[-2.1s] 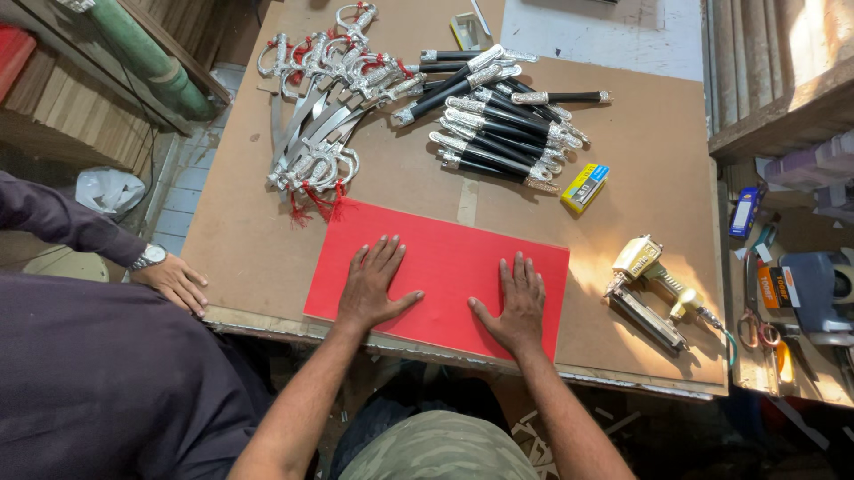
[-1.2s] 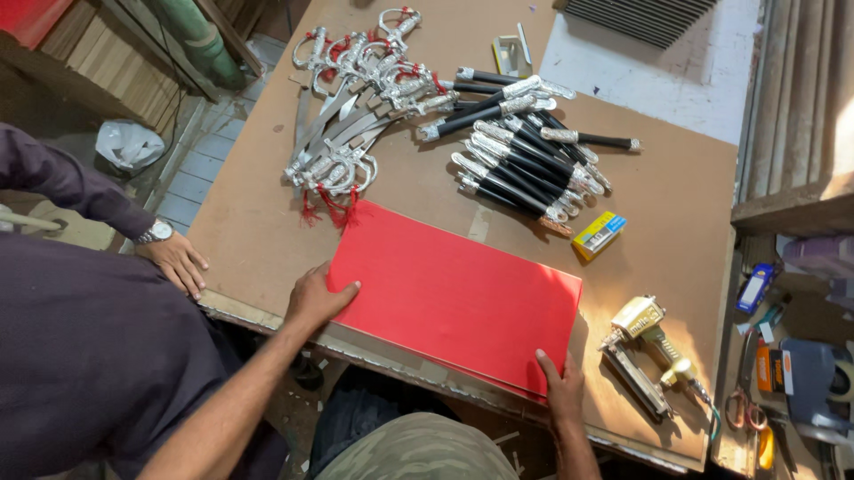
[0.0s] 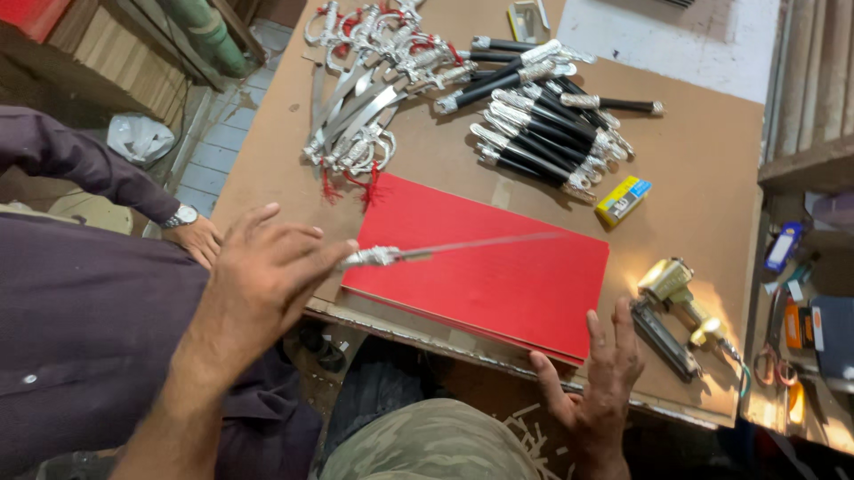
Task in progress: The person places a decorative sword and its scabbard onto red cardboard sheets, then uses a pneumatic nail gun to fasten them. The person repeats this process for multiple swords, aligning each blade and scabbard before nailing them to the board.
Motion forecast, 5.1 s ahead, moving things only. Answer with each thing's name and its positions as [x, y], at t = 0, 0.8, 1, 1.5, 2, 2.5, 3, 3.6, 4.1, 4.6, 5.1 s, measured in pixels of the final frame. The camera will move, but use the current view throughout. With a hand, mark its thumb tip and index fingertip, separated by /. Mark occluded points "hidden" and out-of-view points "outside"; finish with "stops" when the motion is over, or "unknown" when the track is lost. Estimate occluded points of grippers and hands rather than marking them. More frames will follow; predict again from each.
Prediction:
red cardboard sheet: [478, 267] [478, 267] [479, 263] [477, 291] [478, 293] [478, 293] [478, 293] [478, 293] [478, 293] [486, 293] [518, 284]
silver sword with red tassel: [420, 252] [474, 276] [474, 276] [472, 313] [470, 316] [466, 315] [462, 313] [471, 316] [474, 314] [495, 307] [515, 273]
gold pneumatic nail gun: [674, 313] [674, 313] [674, 313] [674, 313] [674, 313] [674, 313] [674, 313] [674, 313] [674, 313] [683, 341] [545, 426]
left hand: [328, 272]/[352, 241] [404, 276]/[399, 238] [375, 282]/[356, 251] [373, 320]/[341, 287] [399, 308]/[397, 278] [401, 304]/[398, 270] [435, 352]/[449, 320] [444, 340]/[461, 313] [443, 337]/[461, 313] [449, 336]/[474, 303] [461, 295]/[486, 269]
right hand: [545, 357]/[590, 319] [549, 310]/[576, 291] [570, 342]/[593, 333] [565, 380]/[600, 365] [548, 349]/[554, 338] [545, 350]/[552, 339] [541, 348]/[549, 337] [544, 350]/[551, 338] [618, 330]/[640, 322] [671, 334]/[693, 313] [533, 424]/[544, 409]

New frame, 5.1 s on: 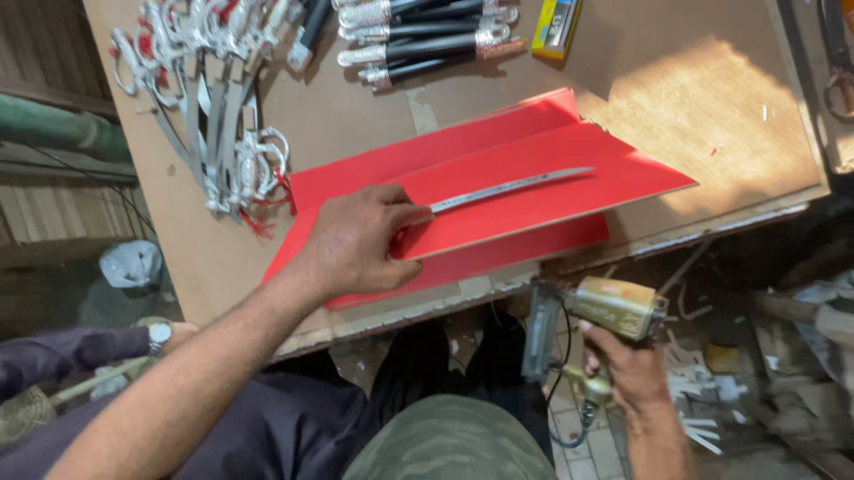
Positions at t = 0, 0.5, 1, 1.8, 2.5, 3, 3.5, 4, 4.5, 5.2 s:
red cardboard sheet: [470, 207] [483, 192] [485, 193] [498, 190] [497, 187] [495, 188] [469, 236] [457, 233] stops
silver sword with red tassel: [447, 205] [445, 194] [449, 194] [449, 190] [449, 189] [447, 190] [467, 254] [464, 244] [422, 219] [433, 240]
gold pneumatic nail gun: [590, 333] [461, 288] [455, 284] [446, 283] [442, 284] [438, 284] [607, 343] [730, 401] [774, 351] outside
left hand: [408, 265]/[422, 216] [409, 248]/[412, 176] [406, 249]/[412, 179] [406, 244]/[412, 172] [408, 245]/[415, 172] [411, 243]/[417, 171] [458, 319]/[451, 264] [443, 261]/[438, 244] [401, 250]/[393, 235] [440, 277]/[420, 246]
right hand: [585, 326]/[591, 302] [469, 272]/[464, 264] [464, 267]/[460, 257] [462, 263]/[456, 260] [459, 264]/[452, 261] [455, 264]/[448, 256] [636, 338]/[620, 331] [766, 410]/[753, 397] [816, 355]/[803, 349] outside

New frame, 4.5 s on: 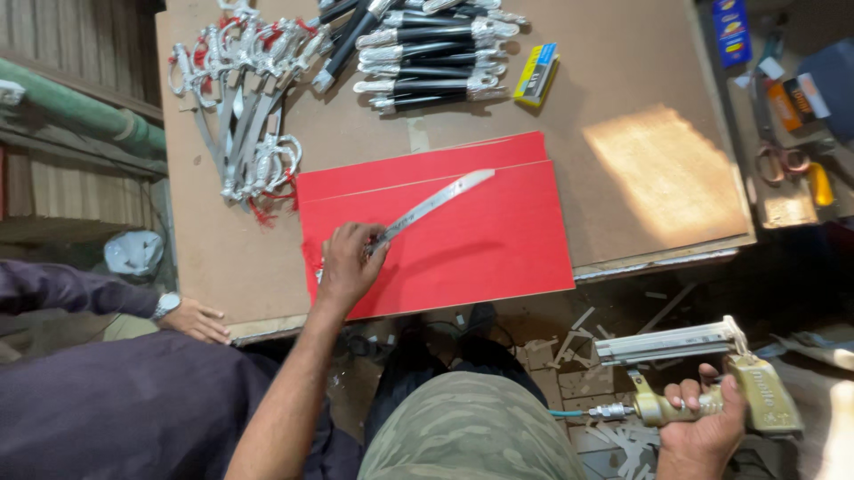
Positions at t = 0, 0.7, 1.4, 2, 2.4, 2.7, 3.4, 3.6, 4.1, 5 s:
silver sword with red tassel: [403, 223] [410, 243] [394, 244] stops
gold pneumatic nail gun: [701, 379] outside [807, 323] [683, 180] [668, 186] [659, 189] [656, 185] [661, 180] [644, 194] [616, 190]
yellow and blue nail box: [536, 75] [536, 75] [536, 75] [536, 75] [536, 75] [536, 75] [536, 75] [536, 75] [518, 81] [560, 94]
left hand: [382, 247]/[377, 233] [414, 277]/[400, 247] [506, 274]/[501, 245] [679, 218]/[685, 212] [702, 247]/[647, 200] [643, 191]/[639, 223] [649, 203]/[642, 215] [655, 196]/[656, 215] [643, 196]/[620, 233] [637, 203]/[616, 235]
right hand: [728, 379]/[720, 375] outside outside [671, 258]/[689, 180] [689, 249]/[683, 180] [746, 140]/[760, 121] [778, 193]/[786, 172] [801, 160]/[811, 153] [549, 101]/[516, 96] [574, 93]/[558, 89]

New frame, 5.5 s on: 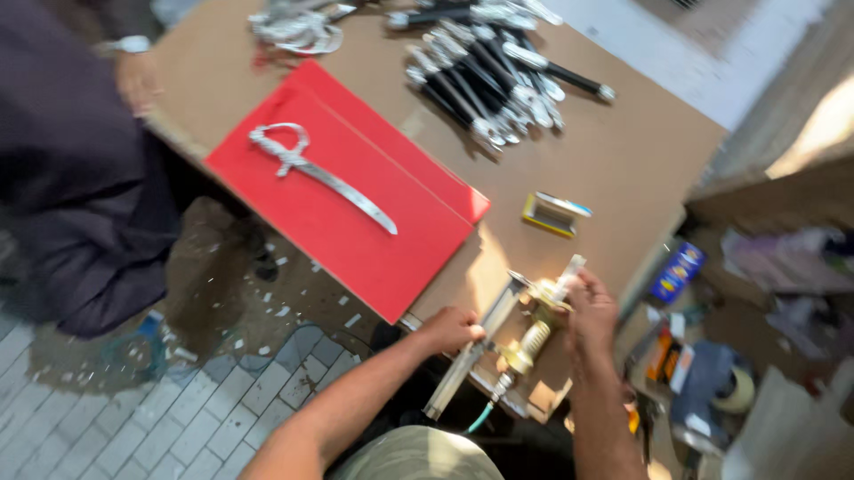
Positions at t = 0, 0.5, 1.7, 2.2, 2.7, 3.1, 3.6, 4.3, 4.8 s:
silver sword with red tassel: [323, 176] [323, 176] [323, 176] [323, 176] [333, 181] [343, 212] [346, 227] [345, 226] [334, 226]
gold pneumatic nail gun: [518, 327] [535, 331] [538, 330] [534, 325] [533, 334] stops
strip of nails: [570, 273] [513, 314] hidden hidden hidden hidden hidden hidden hidden
left hand: [495, 331]/[488, 332] [502, 343]/[494, 344] [519, 320]/[487, 351] [475, 334]/[464, 351] [257, 154]/[248, 113] [268, 164]/[276, 148] [276, 177]/[284, 164] [237, 173]/[234, 146] [228, 184]/[214, 148]
right hand: [572, 272]/[575, 259] [509, 312]/[516, 308] [461, 355]/[525, 323] [480, 369]/[505, 317] [411, 284]/[434, 268] [393, 263]/[402, 260] [397, 284]/[406, 281] [411, 317]/[426, 313] [404, 323]/[417, 319]

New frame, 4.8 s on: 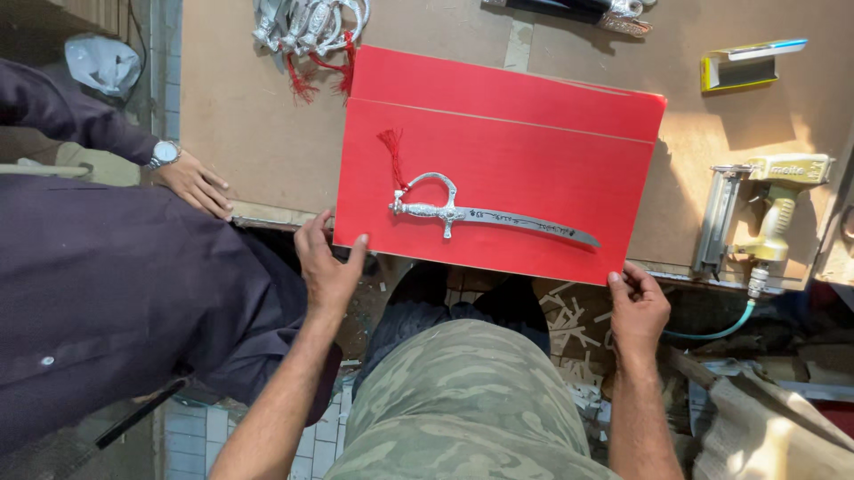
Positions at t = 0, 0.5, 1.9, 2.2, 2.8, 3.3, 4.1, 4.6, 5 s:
red cardboard sheet: [494, 193] [489, 193] [489, 193] [489, 193] [510, 197] [551, 164] [576, 162] [591, 156] [590, 159]
silver sword with red tassel: [488, 216] [490, 218] [494, 217] [495, 217] [520, 208] [552, 151] [565, 146] stops
gold pneumatic nail gun: [761, 211] [761, 211] [761, 211] [761, 211] [769, 207] [628, 315] [489, 235] [482, 229] [476, 228]
left hand: [364, 237]/[326, 209] [405, 229]/[382, 186] [461, 248]/[482, 215] [461, 250]/[485, 216] [468, 271]/[507, 207] [490, 193]/[530, 103] [495, 185]/[534, 95] stops
right hand: [613, 270]/[620, 258] [598, 260]/[620, 243] [592, 246]/[602, 239] [637, 247]/[661, 239] [775, 197]/[812, 185] [632, 311]/[655, 290] [507, 222]/[502, 215] [503, 219]/[497, 208] [498, 222]/[493, 211]

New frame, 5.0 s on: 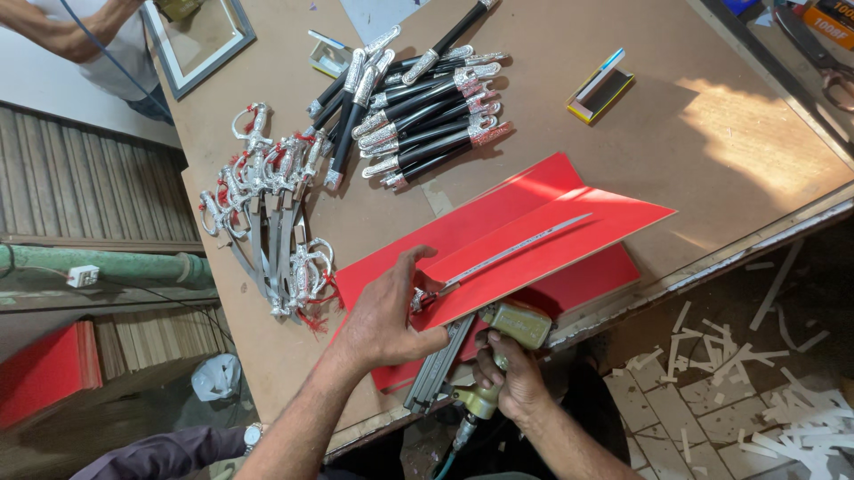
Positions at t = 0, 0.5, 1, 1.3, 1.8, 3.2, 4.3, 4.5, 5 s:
red cardboard sheet: [503, 257] [502, 259] [492, 278] [490, 311] [490, 309] [361, 308] [445, 288] stops
silver sword with red tassel: [476, 268] [475, 268] [478, 284] [507, 326] [501, 325] [380, 281] [433, 275] stops
gold pneumatic nail gun: [480, 355] [476, 355] [516, 363] [778, 414] outside [727, 163] stops
black scabbard with silver ends: hidden hidden hidden hidden hidden [418, 139] [438, 325] stops
left hand: [437, 330]/[427, 250] [437, 332]/[426, 251] [461, 359]/[443, 281] [521, 397]/[487, 323] [497, 335]/[487, 320] [386, 361]/[381, 349] [389, 357]/[371, 339] stops
right hand: [495, 337]/[489, 329] [489, 340]/[482, 333] [529, 351]/[522, 339] [816, 416]/[795, 406] outside [440, 145]/[441, 130] [507, 305]/[509, 291] [509, 304]/[519, 296] [506, 303]/[507, 290]

